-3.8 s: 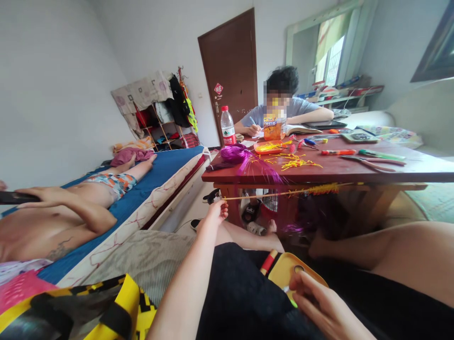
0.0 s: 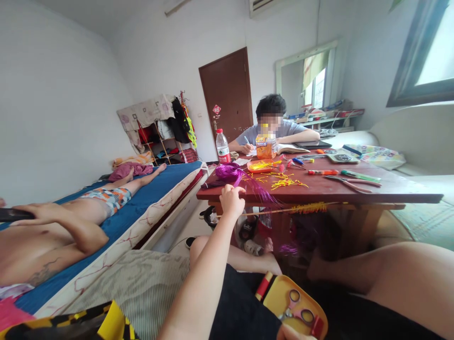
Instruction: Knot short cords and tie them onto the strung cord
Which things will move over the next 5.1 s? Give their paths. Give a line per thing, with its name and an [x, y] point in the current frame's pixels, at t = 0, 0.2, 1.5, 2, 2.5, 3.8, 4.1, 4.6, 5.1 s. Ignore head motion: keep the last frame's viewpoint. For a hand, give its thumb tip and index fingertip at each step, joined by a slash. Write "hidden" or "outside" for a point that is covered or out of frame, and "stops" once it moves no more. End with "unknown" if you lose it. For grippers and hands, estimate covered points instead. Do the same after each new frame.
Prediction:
single purple thread: hidden hidden hidden hidden hidden hidden hidden [227, 188] [250, 227]
left hand: [239, 200]/[245, 193] [240, 204]/[250, 195] [246, 218]/[249, 208] [241, 208]/[248, 205] [256, 225]/[254, 211] [254, 213]/[254, 215] [247, 206]/[251, 213] [228, 187]/[227, 196] [259, 225]/[255, 219]

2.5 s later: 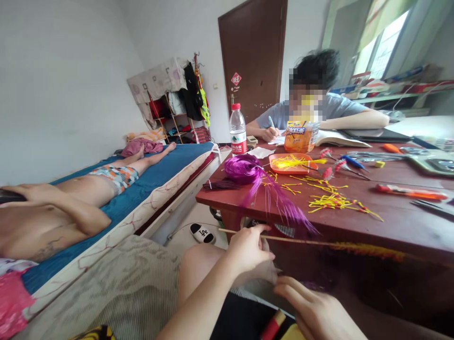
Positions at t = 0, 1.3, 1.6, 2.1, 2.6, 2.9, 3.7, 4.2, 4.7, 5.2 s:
single purple thread: hidden hidden hidden [235, 209] [268, 286] outside outside outside outside outside
left hand: [273, 257]/[271, 231] [272, 236]/[271, 238] [263, 228]/[267, 239] [237, 206]/[235, 226] [288, 299]/[280, 275] outside outside [255, 283]/[254, 288] [239, 191]/[241, 193] [238, 205]/[243, 215]
right hand: [298, 307]/[270, 298] [351, 282]/[328, 272] [303, 286]/[287, 282] [358, 248]/[316, 218] unknown

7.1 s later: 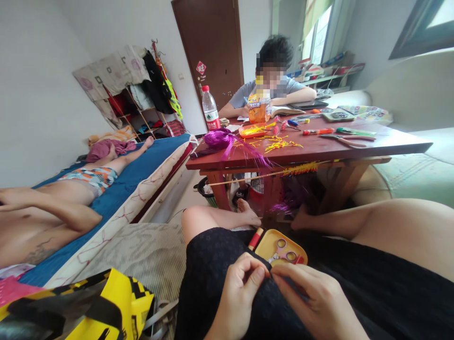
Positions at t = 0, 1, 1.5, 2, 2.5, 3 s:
left hand: [266, 264]/[269, 281] [268, 267]/[272, 282] [265, 266]/[268, 283] [259, 261]/[264, 282] [260, 262]/[264, 283] [188, 286]/[195, 288]
right hand: [278, 275]/[270, 280] [278, 276]/[272, 283] [277, 276]/[269, 277] [274, 270]/[268, 265] [270, 268]/[269, 279] [251, 280]/[241, 273]

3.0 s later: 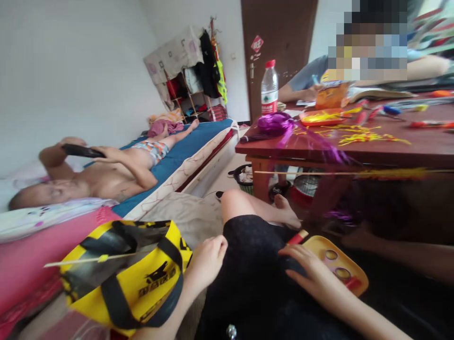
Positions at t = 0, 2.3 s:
left hand: [226, 249]/[232, 254] [219, 182]/[228, 175]
right hand: [291, 268]/[280, 258] [298, 258]/[262, 258]

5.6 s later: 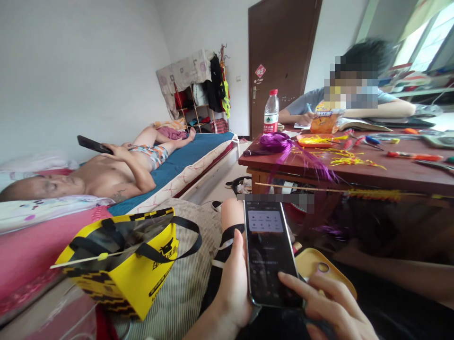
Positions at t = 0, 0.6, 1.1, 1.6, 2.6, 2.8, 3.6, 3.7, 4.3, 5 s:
smartphone in a clear case: [270, 253] [271, 249] [240, 238] [198, 264] [210, 265] stops
left hand: [241, 229]/[283, 234] [243, 225]/[281, 229] [215, 220]/[254, 232] [178, 285]/[184, 251] [261, 264]/[266, 266] [276, 265]/[279, 266] [295, 262]/[303, 273] [295, 262]/[303, 273] [294, 265]/[300, 275] [294, 266]/[299, 276]

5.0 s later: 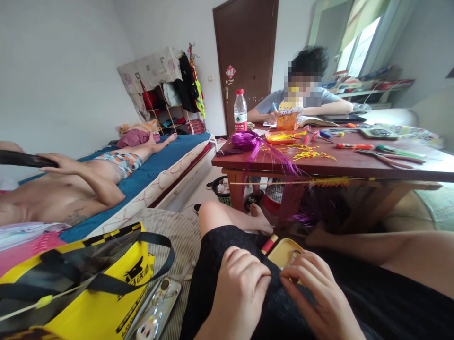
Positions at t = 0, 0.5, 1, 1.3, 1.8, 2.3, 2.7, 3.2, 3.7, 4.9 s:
red lighter: [314, 284] [314, 284] [314, 284] [310, 269] [303, 247] [292, 268] [291, 266] [292, 268] [307, 245] [310, 271]
short dark cord: hidden hidden [267, 257] [258, 249] [259, 251] [254, 254] [254, 254] [255, 253] [253, 252] [251, 263]
left hand: [267, 271]/[272, 281] [266, 270]/[272, 281] [268, 255]/[265, 271] [257, 244]/[259, 272] [258, 249]/[260, 282] [250, 245]/[256, 279] [252, 246]/[256, 282] [252, 246]/[256, 281] [251, 244]/[253, 277] [251, 240]/[254, 269]
right hand: [281, 280]/[282, 282] [281, 281]/[281, 284] [313, 257]/[308, 262] [303, 275]/[301, 282] [295, 252]/[291, 256] [283, 247]/[288, 281] [282, 247]/[287, 282] [283, 247]/[287, 280] [299, 236]/[296, 258] [336, 131]/[325, 137]

